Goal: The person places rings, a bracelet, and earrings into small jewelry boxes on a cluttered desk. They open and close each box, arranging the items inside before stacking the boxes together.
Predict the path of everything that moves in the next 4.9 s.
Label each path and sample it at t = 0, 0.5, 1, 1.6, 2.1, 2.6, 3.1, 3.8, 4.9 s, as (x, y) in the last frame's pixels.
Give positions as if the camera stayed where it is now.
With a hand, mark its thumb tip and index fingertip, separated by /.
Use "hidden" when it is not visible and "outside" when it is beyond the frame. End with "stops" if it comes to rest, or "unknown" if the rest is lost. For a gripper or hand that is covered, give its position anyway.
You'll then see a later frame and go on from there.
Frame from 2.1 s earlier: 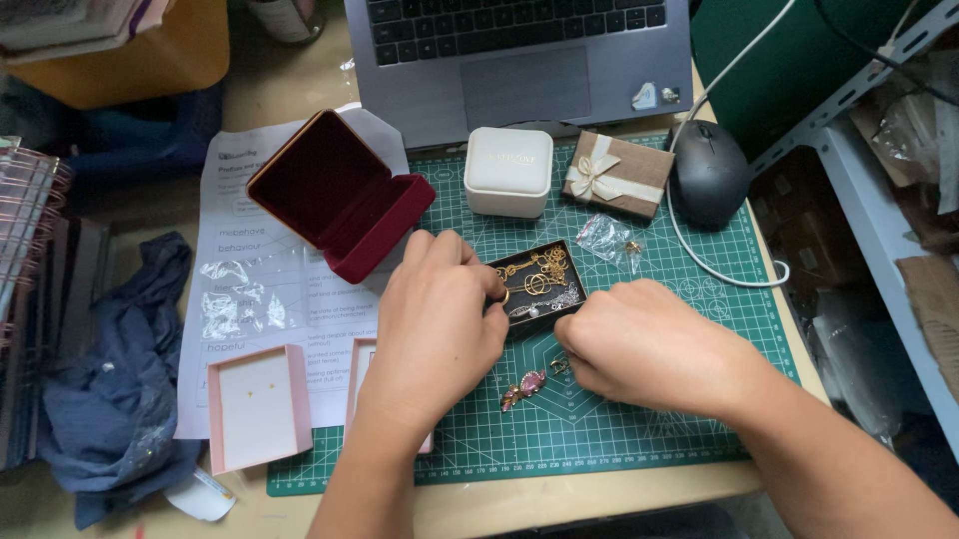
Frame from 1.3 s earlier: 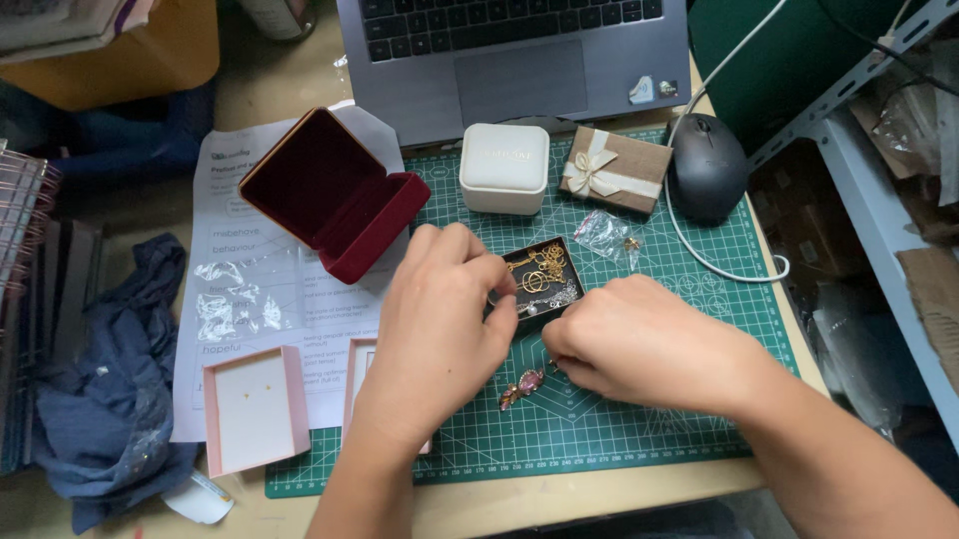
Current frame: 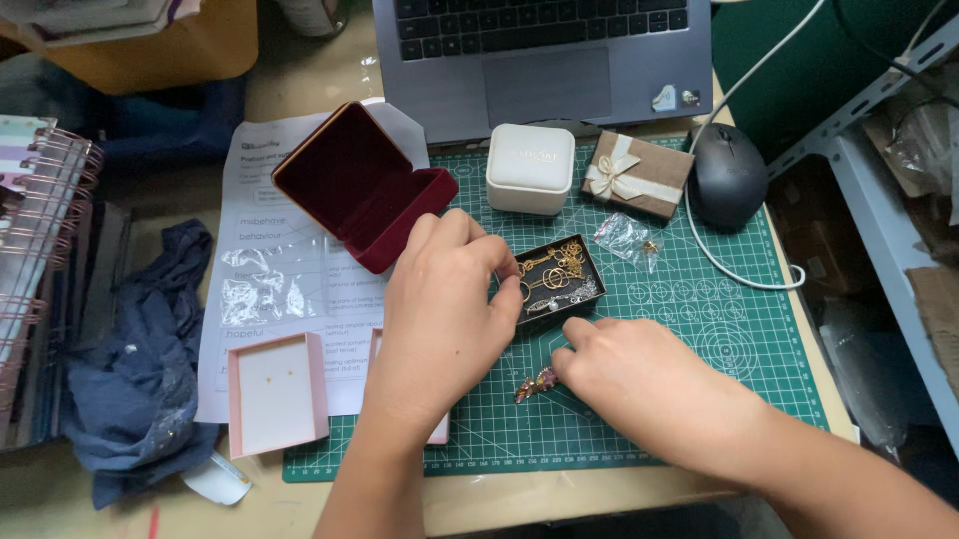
small gold ring: hidden (606, 360) (604, 364) hidden hidden (521, 275) (513, 295) stops
small clear jewelry bag: (628, 240) (628, 240) (628, 240) (628, 240) (628, 240) (628, 240) (629, 241) (631, 242) (579, 272)
left hand: (513, 279)/(507, 278) (513, 282)/(507, 279) (514, 284)/(508, 281) (513, 284)/(507, 281) (513, 285)/(507, 280) (502, 289)/(512, 280) (500, 294)/(517, 287) (524, 303)/(507, 250) (558, 276)/(559, 274)
right hand: (596, 386)/(577, 370) (614, 352)/(614, 334) (618, 378)/(619, 357) (613, 377)/(610, 364) (597, 352)/(583, 337) (548, 299)/(537, 290) (593, 251)/(572, 242) (685, 233)/(665, 229) (598, 265)/(592, 252)

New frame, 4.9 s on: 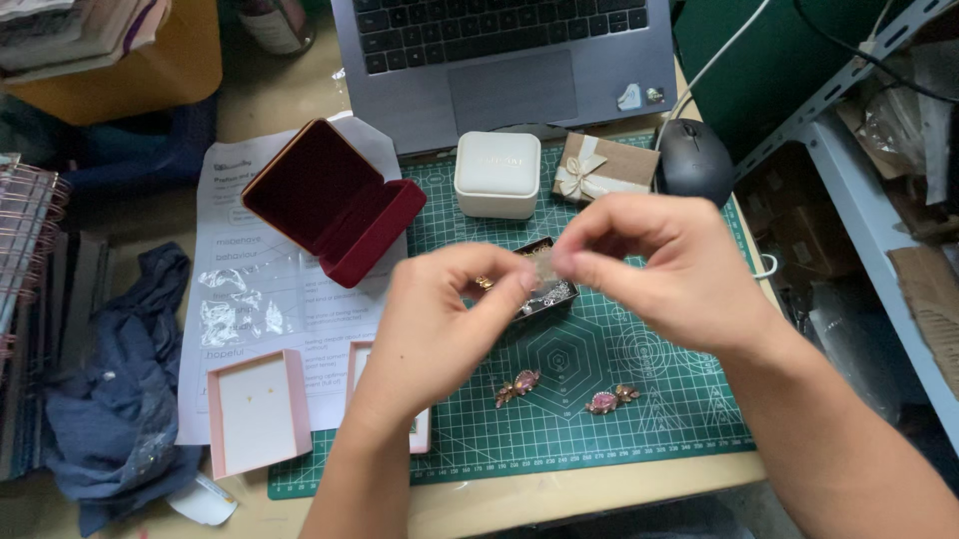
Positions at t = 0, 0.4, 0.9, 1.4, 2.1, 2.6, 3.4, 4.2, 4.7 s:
small clear jewelry bag: (542, 271) (587, 230) (533, 262) (519, 282) (528, 285) (518, 298) stops
pink gem earring: (517, 388) (517, 388) (517, 388) (517, 388) (517, 388) (500, 402) (534, 340) (514, 444) (513, 447)
pink box base with white insert: (258, 412) (258, 412) (258, 412) (258, 412) (258, 412) (258, 412) (308, 424) (524, 428) (525, 427)
black jewelry box base: (532, 289) (521, 285) (524, 290) (517, 289) (527, 291) (511, 303) stops
left hand: (523, 276)/(526, 274) (512, 340)/(485, 245) (504, 336)/(491, 274) (503, 324)/(482, 262) (474, 330)/(523, 311) (367, 249)/(368, 245) (333, 475)/(210, 453) (564, 508)/(469, 433) (561, 492)/(472, 430)
right hand: (560, 263)/(555, 250) (603, 201)/(607, 180) (587, 261)/(553, 249) (570, 293)/(539, 279) (580, 294)/(546, 289) (511, 414)/(514, 396) (546, 367)/(532, 349) (519, 432)/(500, 420) (511, 426)/(505, 421)

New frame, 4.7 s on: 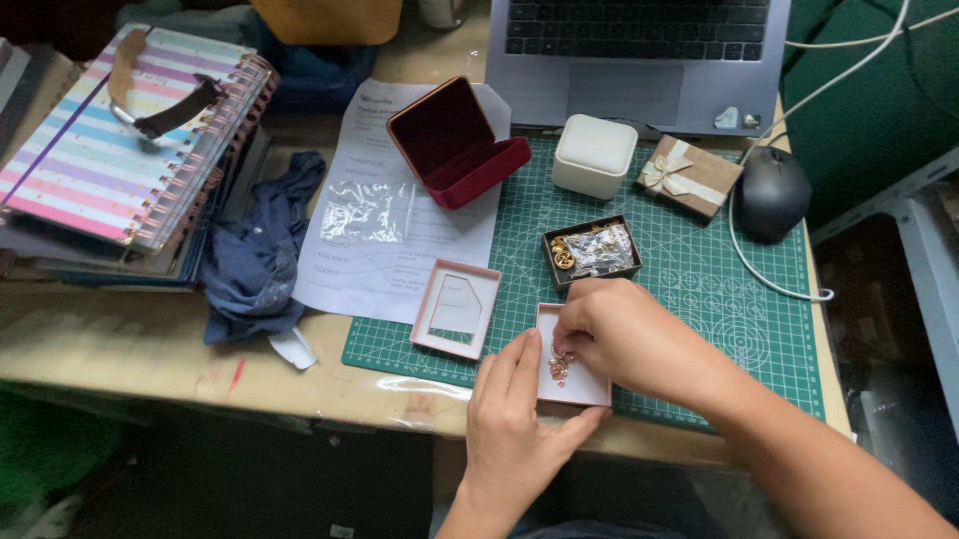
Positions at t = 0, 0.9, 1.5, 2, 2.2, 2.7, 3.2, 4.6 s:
pink gem earring: hidden (589, 330) (572, 344) (572, 346) (569, 333) (582, 352) (574, 355) (574, 355)
pink box base with white insert: (572, 359) (564, 355) (563, 343) (563, 339) (562, 339) (565, 341) (570, 354) (566, 362)
pink box lid with window: (456, 308) (456, 308) (456, 308) (456, 308) (456, 308) (456, 308) (458, 300) (567, 355)
left hand: (594, 408)/(534, 332) (594, 407)/(553, 335) (590, 392)/(547, 323) (591, 389)/(551, 318) (590, 388)/(550, 317) (597, 394)/(548, 324) (488, 328)/(420, 278) (561, 423)/(475, 273)
right hand: (565, 344)/(561, 340) (585, 328)/(566, 320) (587, 331)/(568, 316) (574, 330)/(563, 316) (572, 343)/(556, 318) (576, 342)/(566, 323) (603, 239)/(596, 212) (612, 418)/(535, 298)

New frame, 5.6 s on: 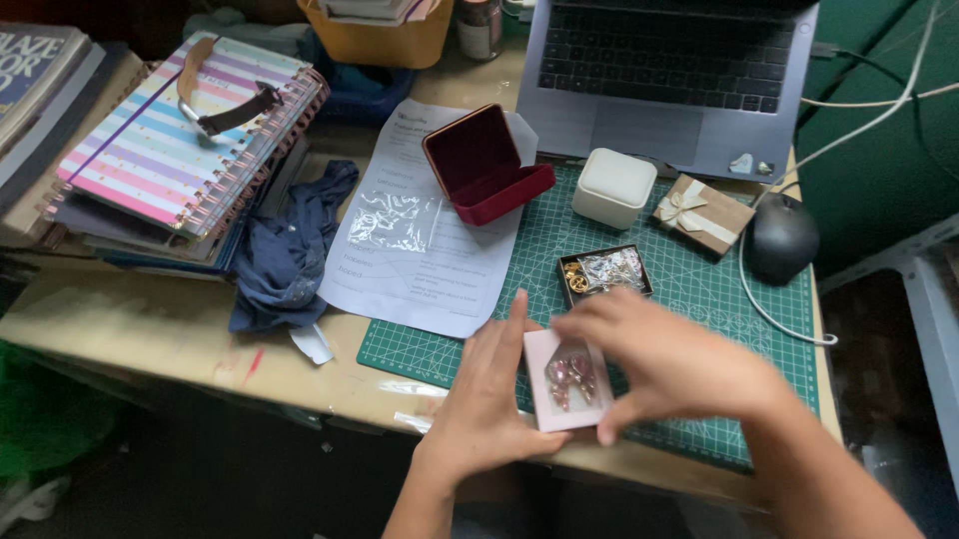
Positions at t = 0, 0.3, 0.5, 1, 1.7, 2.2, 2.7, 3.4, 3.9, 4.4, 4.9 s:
pink gem earring: (559, 382) (525, 340) (507, 331) (472, 312) (437, 294) stops
pink gem earring: (581, 377) (548, 325) (529, 317) (491, 302) (452, 286) stops
pink box base with white insert: (568, 385) (537, 338) (480, 298) (479, 288) (478, 273) stops
pink box lid with window: (568, 379) (538, 330) (480, 290) (479, 281) (476, 268) stops
black jewelry box base: (604, 277) (604, 277) (604, 277) (604, 277) (630, 294) (626, 300) (627, 320) (622, 321) (625, 321) hidden hidden
brown box lid with cream bow: (703, 216) (703, 216) (703, 216) (703, 216) (723, 201) (688, 232) (639, 281) (636, 285) (637, 287) (664, 278) (583, 288)
red velvet hinged box: (485, 168) (485, 168) (485, 168) (485, 168) (485, 168) (485, 168) (485, 168) (485, 168) (498, 182) (558, 273) (575, 275)
left hand: (563, 433)/(515, 290) (533, 387)/(468, 274) (485, 346)/(407, 221) (542, 255)/(524, 189) (604, 325)/(610, 272) (587, 336)/(603, 264) (592, 341)/(597, 267) (551, 223)/(546, 195) (464, 189)/(445, 159) (527, 234)/(508, 224) (544, 262)/(563, 223)
right hand: (601, 446)/(551, 321) (666, 239)/(663, 219) (670, 228)/(667, 215) (639, 315)/(636, 217) (702, 255)/(739, 168) (693, 291)/(702, 195) (644, 335)/(632, 255) (659, 347)/(629, 256) (661, 332)/(641, 257) (693, 335)/(670, 248) (614, 345)/(598, 257)

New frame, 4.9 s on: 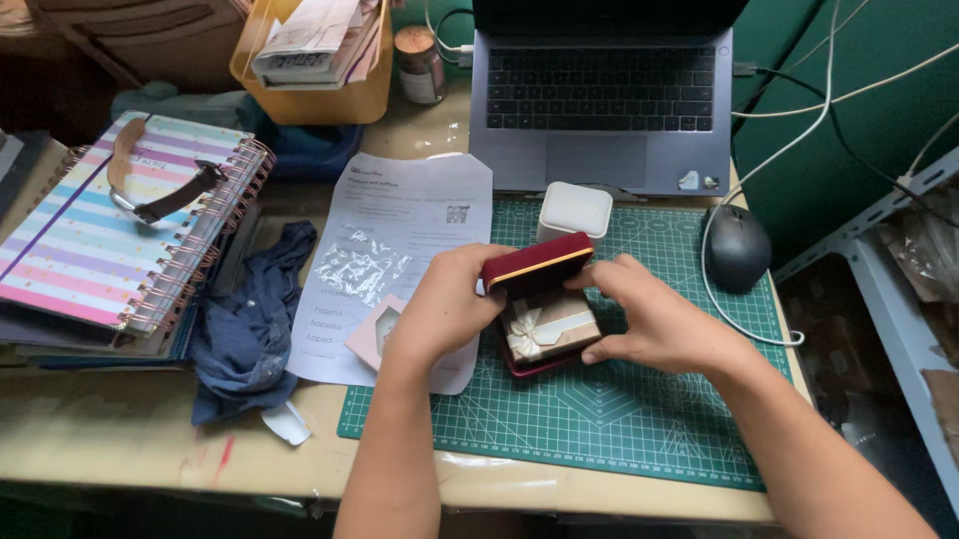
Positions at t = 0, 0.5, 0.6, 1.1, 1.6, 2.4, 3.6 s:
pink box base with white insert: (378, 340) (378, 340) (378, 340) (378, 340) (378, 340) (378, 340) (597, 336)
pink box lid with window: (381, 332) (381, 332) (381, 332) (381, 332) (381, 332) (381, 332) (588, 326)
red velvet hinged box: (541, 304) (545, 299) (550, 301) (553, 310) (580, 308) (591, 327) (591, 327)
white ring box: (574, 214) (574, 214) (574, 214) (574, 214) (574, 214) (575, 291) (630, 280)
left hand: (509, 294)/(522, 253) (536, 309)/(529, 229) (525, 261)/(542, 226) (555, 331)/(550, 255) (567, 356)/(570, 225) (537, 381)/(524, 226) (563, 380)/(541, 228)
right hand: (588, 366)/(560, 280) (616, 263)/(613, 209) (601, 263)/(589, 219) (582, 310)/(573, 279) (585, 243)/(606, 182) (601, 334)/(587, 255) (655, 352)/(655, 191)

